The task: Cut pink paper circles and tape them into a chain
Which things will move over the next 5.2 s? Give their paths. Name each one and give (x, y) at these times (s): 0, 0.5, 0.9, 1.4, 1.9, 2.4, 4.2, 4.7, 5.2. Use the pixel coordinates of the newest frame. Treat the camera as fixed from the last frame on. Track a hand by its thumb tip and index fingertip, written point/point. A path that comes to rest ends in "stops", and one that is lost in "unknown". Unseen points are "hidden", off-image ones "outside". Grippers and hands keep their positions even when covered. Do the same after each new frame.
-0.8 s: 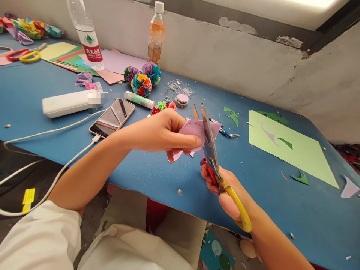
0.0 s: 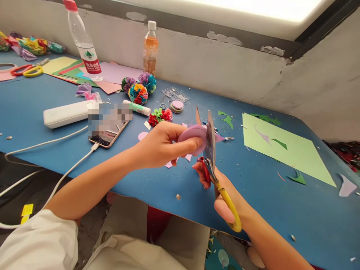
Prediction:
large scissors with one red and one yellow handle: (213, 173) (214, 174) (210, 175) (215, 174) (215, 174) (212, 176) (229, 157) stops
pink paper circle: (193, 140) (196, 147) (186, 148) (193, 136) (197, 149) (189, 147) hidden hidden hidden
left hand: (200, 144)/(187, 157) (202, 153)/(187, 163) (190, 154)/(177, 163) (199, 134)/(187, 149) (200, 150)/(186, 164) (191, 149)/(172, 157) (144, 136)/(146, 131) (143, 142)/(145, 133) (143, 143)/(144, 136)
right hand: (212, 201)/(195, 171) (204, 174)/(199, 178) (202, 185)/(201, 184) (201, 168)/(199, 179) (226, 198)/(193, 174) (206, 178)/(199, 181) unknown

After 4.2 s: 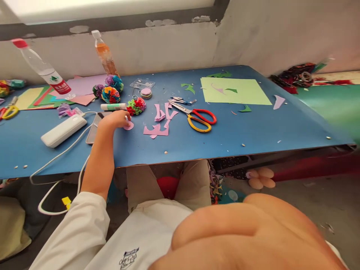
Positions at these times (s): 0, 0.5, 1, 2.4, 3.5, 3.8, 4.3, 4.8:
pink paper circle: hidden hidden hidden (146, 115) (142, 107) (143, 107) (144, 108) (153, 117)
large pink paper offcut: (156, 130) (156, 130) (156, 130) (233, 88) (209, 90) stops
curved pink paper scrap: hidden hidden hidden (163, 125) (163, 125) (163, 125) (163, 132) (168, 137)
small triangular pink paper scrap: (174, 114) (174, 114) (174, 114) (174, 114) (173, 105) (172, 100) hidden hidden
left hand: (130, 126)/(131, 122) (132, 130)/(131, 124) (132, 131)/(131, 126) (149, 113)/(154, 108) (142, 107)/(149, 101) (142, 106)/(150, 101) (143, 107)/(150, 101) (152, 116)/(159, 109)

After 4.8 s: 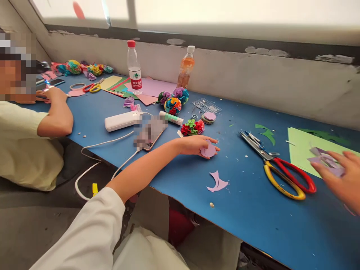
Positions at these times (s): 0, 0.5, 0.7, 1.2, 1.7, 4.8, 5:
pink paper circle: (208, 149) (215, 156) (215, 156) (216, 158) (229, 156) hidden (203, 160)
pink paper circle: hidden hidden hidden hidden (185, 154) (165, 154) (165, 154)
pink paper circle: hidden hidden hidden hidden hidden (203, 149) (189, 144)
pink paper circle: hidden hidden hidden hidden hidden (216, 149) (203, 147)
curved pink paper scrap: (218, 182) (245, 182) (265, 192) (267, 192) stops
left hand: (209, 148)/(218, 143) (210, 150)/(214, 142) (210, 150)/(214, 139) (201, 148)/(210, 142) (205, 140)/(198, 144) (213, 207)/(214, 192) (200, 178)/(198, 161)
right hand: (318, 157)/(319, 146) (234, 199)/(226, 177) (261, 190)/(257, 178) (211, 157)/(208, 145) (224, 141)/(226, 151) (198, 168)/(197, 153) (205, 175)/(202, 161)

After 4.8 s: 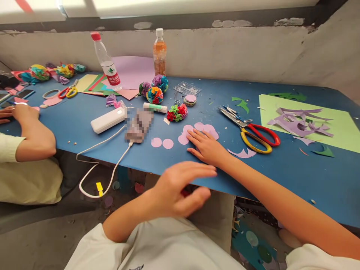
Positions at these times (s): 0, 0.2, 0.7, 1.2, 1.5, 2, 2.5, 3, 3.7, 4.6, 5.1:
thin white tape roll: (51, 94) (51, 94) (51, 94) (51, 94) (51, 94) (51, 94) (51, 94) (51, 94) (51, 94) (51, 94) (126, 113)
pink paper circle: hidden (190, 139) (195, 144) (200, 149) (197, 147) (196, 147) (192, 147) stops
pink paper circle: (183, 140) (181, 138) (184, 142) (188, 146) (186, 147) (182, 145) stops
pink paper circle: (188, 130) (176, 129) stops
pink paper circle: (199, 127) (188, 129) stops
left hand: (199, 173)/(200, 163) (190, 155)/(186, 141) (192, 147)/(187, 134) (192, 160)/(189, 147) (190, 161)/(188, 150) (189, 160)/(188, 152) (190, 161)/(187, 152) (189, 159)/(186, 152) (164, 154)/(162, 146) (144, 208)/(159, 198) (120, 119)/(126, 120)
right hand: (187, 147)/(185, 135) (194, 152)/(191, 141) (193, 158)/(187, 145) (210, 161)/(202, 152) (206, 159)/(198, 149) (201, 162)/(194, 150) (199, 162)/(190, 149) (197, 164)/(188, 150) (198, 163)/(191, 150) (202, 159)/(194, 149) (221, 158)/(213, 147)

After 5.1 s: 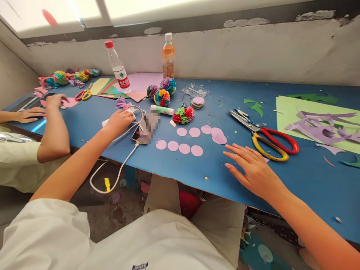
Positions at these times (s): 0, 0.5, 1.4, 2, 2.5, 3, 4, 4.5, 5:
thin white tape roll: (135, 115) (146, 114) (157, 134) (152, 146) (152, 148) (152, 146) stops
pink paper circle: (219, 138) (219, 138) (221, 139) (213, 151) (210, 154) stops
pink paper circle: hidden hidden hidden (217, 134) (217, 134) (218, 135) (222, 138) (226, 158) (226, 158)
curved pink paper scrap: (256, 159) (256, 159) (256, 159) (256, 159) (256, 159) (256, 159) (256, 159) (256, 159) (287, 167)
left hand: (129, 121)/(134, 122) (147, 120)/(148, 120) (169, 142)/(168, 140) (157, 151)/(158, 149) stops
right hand: (228, 164)/(220, 152) (235, 160)/(227, 150) (220, 140)/(216, 133) (213, 162)/(207, 153) (212, 165)/(205, 156) (221, 146)/(216, 139) (232, 142)/(223, 141) (236, 164)/(225, 160) (280, 176)/(269, 164)

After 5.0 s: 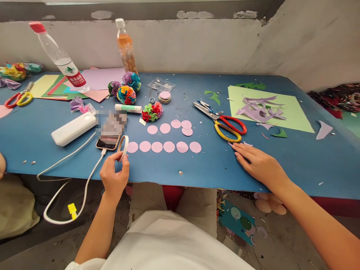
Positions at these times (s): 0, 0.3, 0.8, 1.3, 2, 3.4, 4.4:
large scissors with one red and one yellow handle: (219, 120) (220, 116) (211, 108) stops
thin white tape roll: (123, 147) (123, 147) (123, 147) (122, 147) (122, 147) (139, 153) (106, 155)
pink paper circle: (187, 131) (187, 131) (187, 131) (188, 132) (208, 148) stops
curved pink paper scrap: (239, 146) (241, 138) (243, 126) stops
left hand: (124, 156)/(124, 153) (124, 156)/(123, 153) (124, 156)/(123, 152) (123, 156)/(123, 153) (124, 156)/(122, 153) (142, 165)/(142, 163) (109, 159)/(111, 153)
right hand: (236, 154)/(228, 145) (238, 137)/(233, 133) (200, 126)/(204, 127) (188, 135)/(186, 134) (214, 158)/(206, 150) (172, 165)/(169, 161) (127, 149)/(132, 152)

